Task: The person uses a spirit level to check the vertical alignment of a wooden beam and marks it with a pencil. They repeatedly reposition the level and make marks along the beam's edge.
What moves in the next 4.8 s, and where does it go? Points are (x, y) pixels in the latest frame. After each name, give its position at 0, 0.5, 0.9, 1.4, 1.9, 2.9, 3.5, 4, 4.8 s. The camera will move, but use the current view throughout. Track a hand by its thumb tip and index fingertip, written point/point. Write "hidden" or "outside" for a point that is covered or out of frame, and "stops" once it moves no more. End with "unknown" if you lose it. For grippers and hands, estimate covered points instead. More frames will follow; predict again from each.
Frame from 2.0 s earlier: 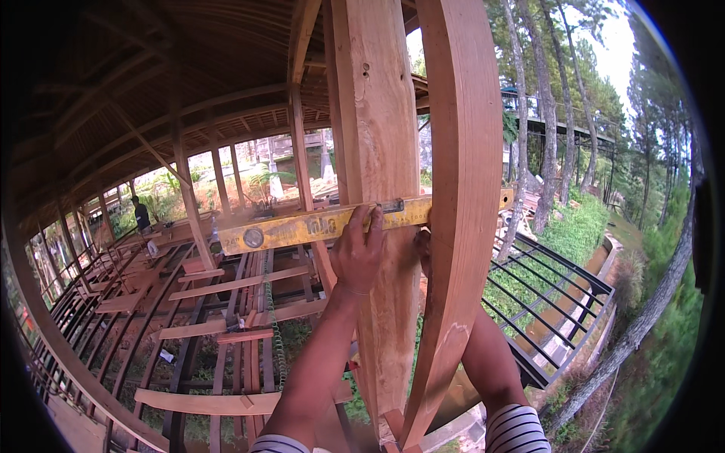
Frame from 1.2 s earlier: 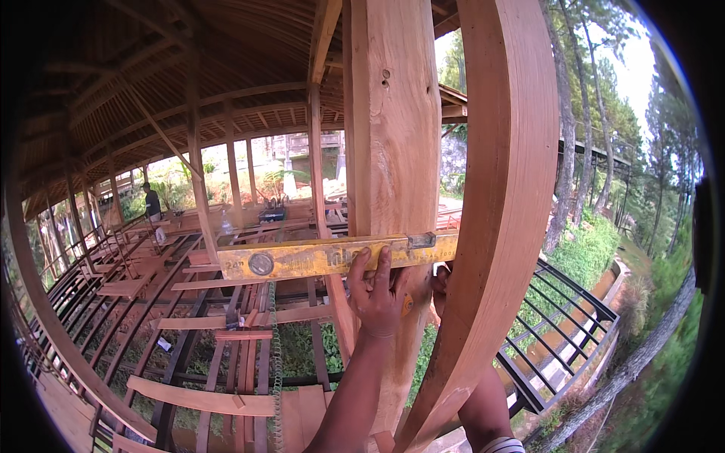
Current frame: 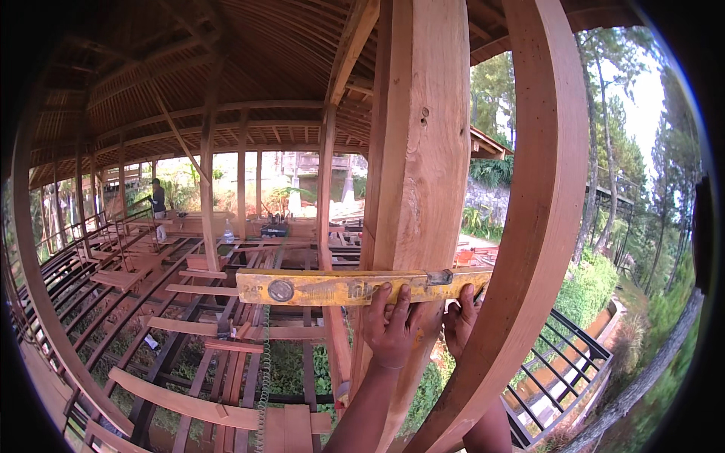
right hand: (476, 292)/(462, 301) (477, 282)/(459, 286) (477, 283)/(458, 284) (474, 282)/(457, 289) (470, 283)/(458, 296) stops

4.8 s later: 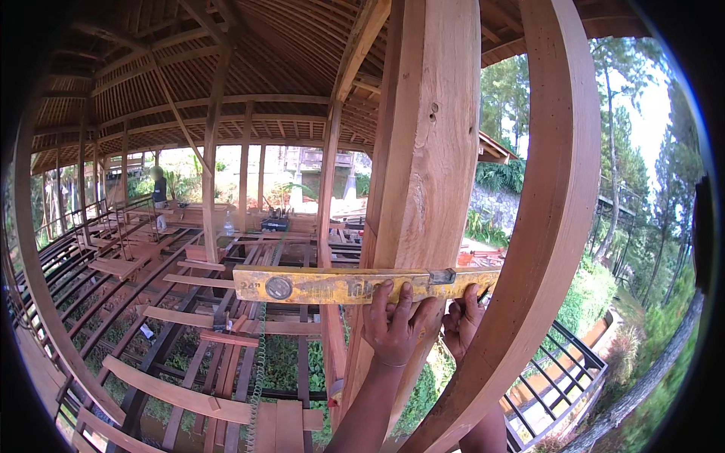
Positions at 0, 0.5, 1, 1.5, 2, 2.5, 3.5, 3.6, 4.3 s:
dark pencil: (481, 296) (482, 293) (472, 302) (476, 302) (480, 303) (482, 302) (443, 266) (441, 266) (471, 261)
right hand: (476, 283)/(466, 296) (479, 284)/(465, 298) (490, 292)/(470, 292) (479, 309)/(463, 303) (470, 290)/(459, 288) (472, 296)/(461, 290) (447, 270)/(451, 259) (444, 270)/(448, 259) (477, 260)/(479, 258)

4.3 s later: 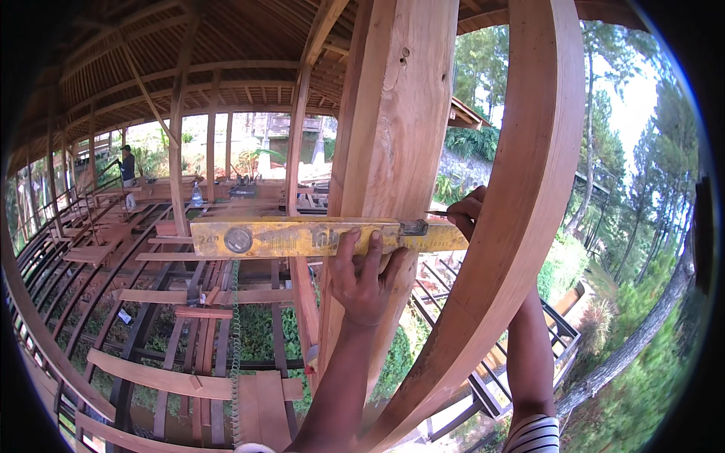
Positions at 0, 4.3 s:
left hand: (399, 251)/(378, 235) (338, 257)/(343, 216)

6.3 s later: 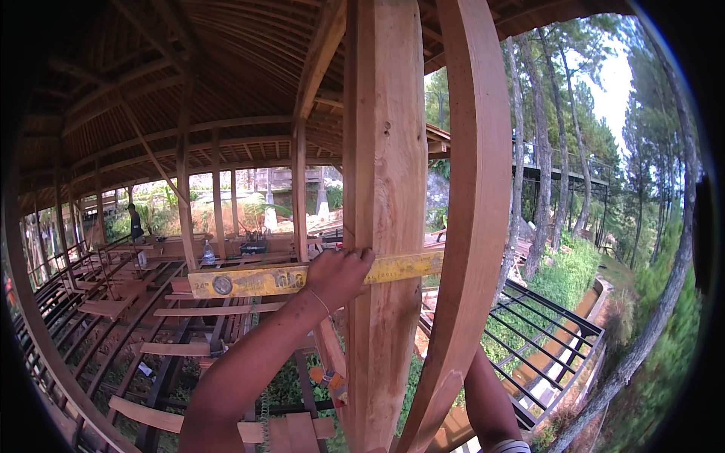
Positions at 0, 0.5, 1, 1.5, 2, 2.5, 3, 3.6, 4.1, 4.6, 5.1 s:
yellow spirit level: (379, 270) (378, 270) (376, 268) (378, 270) (378, 270) (379, 268) (362, 266) (334, 302) (255, 421) (423, 332) (442, 322)
dark pencil: hidden (399, 250) (428, 245) (416, 243) (399, 251) (431, 245) (463, 329) (485, 400) (518, 434) (524, 382) (505, 297)
left hand: (361, 290)/(361, 259) (362, 288)/(362, 259) (361, 287)/(361, 256) (363, 289)/(362, 260) (358, 288)/(360, 259) (359, 289)/(360, 258) (351, 283)/(352, 251) (322, 322)/(316, 292) (216, 451)/(195, 422) (404, 360)/(408, 319) (415, 347)/(417, 306)

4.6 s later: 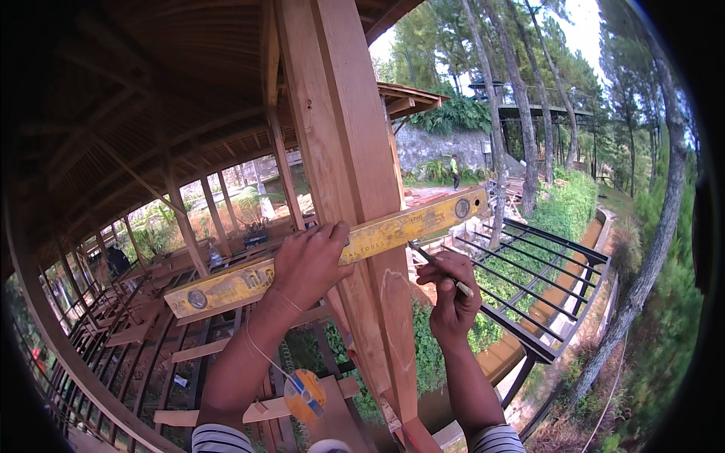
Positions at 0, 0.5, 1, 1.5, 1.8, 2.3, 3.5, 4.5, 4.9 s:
yellow spirit level: (357, 243) (371, 234) (362, 238) (374, 233) (378, 231) (376, 234) (340, 245) (383, 233) (385, 234)
dark pencil: (439, 268) (419, 206) (438, 208) (428, 203) (432, 205) (440, 203) (437, 205) (450, 204) (441, 207)
left hand: (348, 269)/(341, 234) (358, 259)/(351, 226) (337, 268)/(332, 228) (354, 259)/(351, 219) (348, 263)/(349, 219) (360, 263)/(349, 222) (310, 282)/(302, 232) (369, 262)/(350, 231) (346, 270)/(339, 227)
right hand: (443, 278)/(438, 260) (405, 209)/(408, 202) (419, 202)/(414, 195) (413, 199)/(412, 194) (423, 200)/(426, 195) stops

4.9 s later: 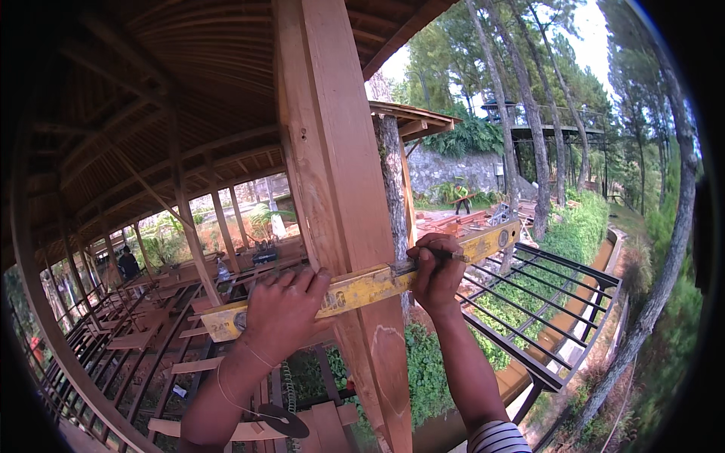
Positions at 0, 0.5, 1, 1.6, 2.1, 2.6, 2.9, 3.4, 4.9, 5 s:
yellow spirit level: (378, 284) (394, 277) (394, 276) (392, 275) (392, 273) (392, 273) (394, 273) (389, 274) (394, 270) (395, 270)
dark pencil: (444, 255) (469, 240) (466, 239) (464, 237) (464, 237) (461, 237) (462, 239) (459, 237) (449, 229) (450, 228)
left hand: (335, 320)/(328, 274) (343, 314)/(344, 272) (335, 315)/(337, 272) stops
right hand: (424, 246)/(431, 244) (446, 235)/(448, 233) (444, 234)/(446, 233) (444, 234)/(449, 231) (445, 233)/(448, 231) (442, 234)/(448, 232) (442, 235)/(447, 233) (442, 234)/(448, 231) (439, 229)/(440, 231) (438, 230)/(438, 232)

